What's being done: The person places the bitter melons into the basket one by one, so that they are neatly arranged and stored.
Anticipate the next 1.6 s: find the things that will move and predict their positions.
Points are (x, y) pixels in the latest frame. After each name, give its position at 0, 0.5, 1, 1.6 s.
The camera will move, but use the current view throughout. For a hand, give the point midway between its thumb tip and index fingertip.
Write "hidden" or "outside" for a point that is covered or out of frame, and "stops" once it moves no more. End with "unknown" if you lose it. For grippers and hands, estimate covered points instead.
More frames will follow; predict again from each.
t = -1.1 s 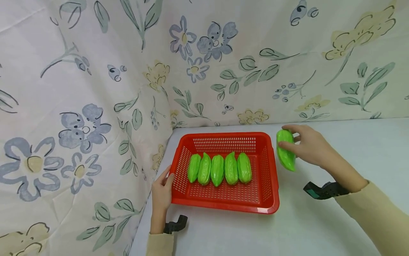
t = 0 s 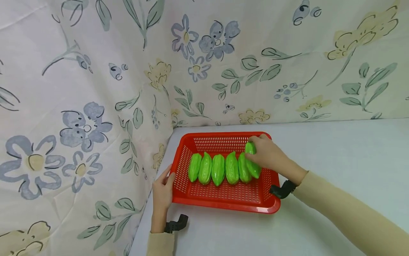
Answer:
green bitter melon: (253, 161) (255, 167) (256, 169) (256, 172)
right hand: (247, 149) (248, 154) (250, 158) (250, 161)

